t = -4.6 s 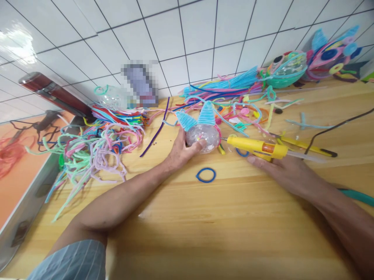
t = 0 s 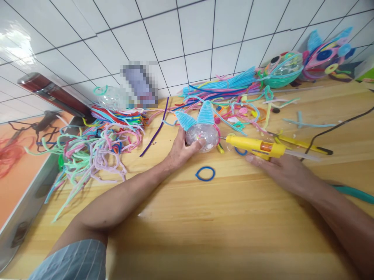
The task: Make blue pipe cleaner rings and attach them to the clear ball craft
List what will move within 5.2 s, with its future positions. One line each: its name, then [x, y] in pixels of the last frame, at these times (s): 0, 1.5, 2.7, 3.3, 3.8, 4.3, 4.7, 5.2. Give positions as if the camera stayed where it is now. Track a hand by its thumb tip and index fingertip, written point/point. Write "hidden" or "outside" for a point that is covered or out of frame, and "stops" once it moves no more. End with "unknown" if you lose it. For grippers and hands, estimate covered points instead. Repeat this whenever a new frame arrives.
blue pipe cleaner ring: [241, 150] [241, 150] [241, 150] [241, 150] [244, 153] [222, 152] [213, 146] [215, 147]
left hand: [205, 140]/[196, 126] [205, 140]/[196, 125] [206, 140]/[196, 122] [207, 140]/[198, 123] [207, 142]/[198, 126] [206, 145]/[199, 126] [203, 146]/[196, 122] [205, 159]/[191, 122]

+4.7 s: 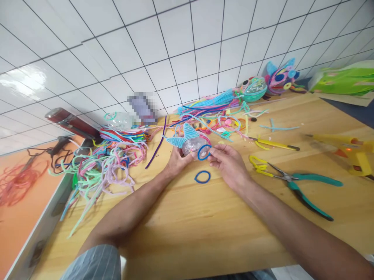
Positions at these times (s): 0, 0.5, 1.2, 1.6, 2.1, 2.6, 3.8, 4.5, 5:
clear ball craft with light blue ears: [194, 148] [194, 147] [195, 148] [196, 148] [198, 149] [198, 150] [203, 149] stops
blue pipe cleaner ring: [205, 152] [205, 153] [206, 156] [207, 158] [208, 159] [208, 160] [212, 155] stops
left hand: [197, 153]/[190, 135] [199, 163]/[186, 135] [199, 166]/[187, 137] [199, 167]/[188, 138] [200, 168]/[189, 138] [199, 169]/[189, 140] [203, 163]/[201, 136] [203, 159]/[202, 135] [201, 158]/[200, 137]
right hand: [207, 148]/[215, 148] [210, 147]/[215, 149] [210, 149]/[215, 150] [210, 150]/[216, 150] [212, 152]/[216, 150] [212, 153]/[213, 144] [215, 151]/[215, 137] stops

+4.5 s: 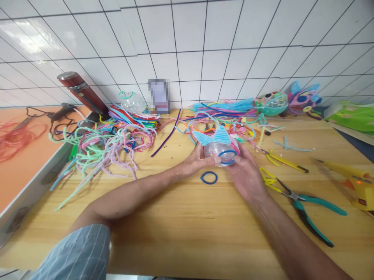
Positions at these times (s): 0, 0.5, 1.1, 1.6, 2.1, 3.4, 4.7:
left hand: [223, 159]/[220, 136] [220, 158]/[217, 137] [221, 158]/[218, 141] [223, 156]/[222, 142] [222, 156]/[220, 142] [218, 157]/[217, 143] [218, 156]/[216, 144]

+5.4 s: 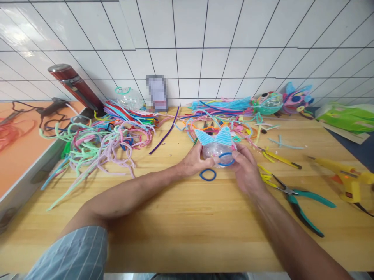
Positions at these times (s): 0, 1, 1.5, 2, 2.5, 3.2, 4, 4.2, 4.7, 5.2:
blue pipe cleaner ring: [226, 159] [224, 152] [223, 151] [223, 151] [224, 151] stops
left hand: [221, 159]/[215, 143] [218, 150]/[217, 141] stops
right hand: [232, 150]/[230, 144] [231, 153]/[230, 148] [227, 155]/[226, 147] [224, 157]/[226, 146] stops

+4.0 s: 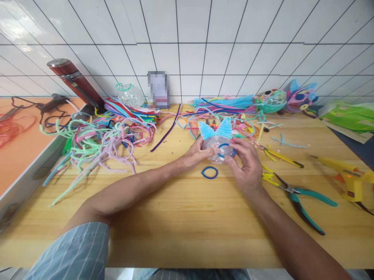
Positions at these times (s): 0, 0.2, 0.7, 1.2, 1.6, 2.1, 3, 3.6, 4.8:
right hand: [225, 157]/[228, 145] [225, 157]/[228, 146] [227, 157]/[230, 147] [226, 157]/[229, 146] [225, 157]/[227, 147] [226, 156]/[227, 145] [230, 154]/[229, 144] [249, 151]/[251, 150] [227, 153]/[228, 141]

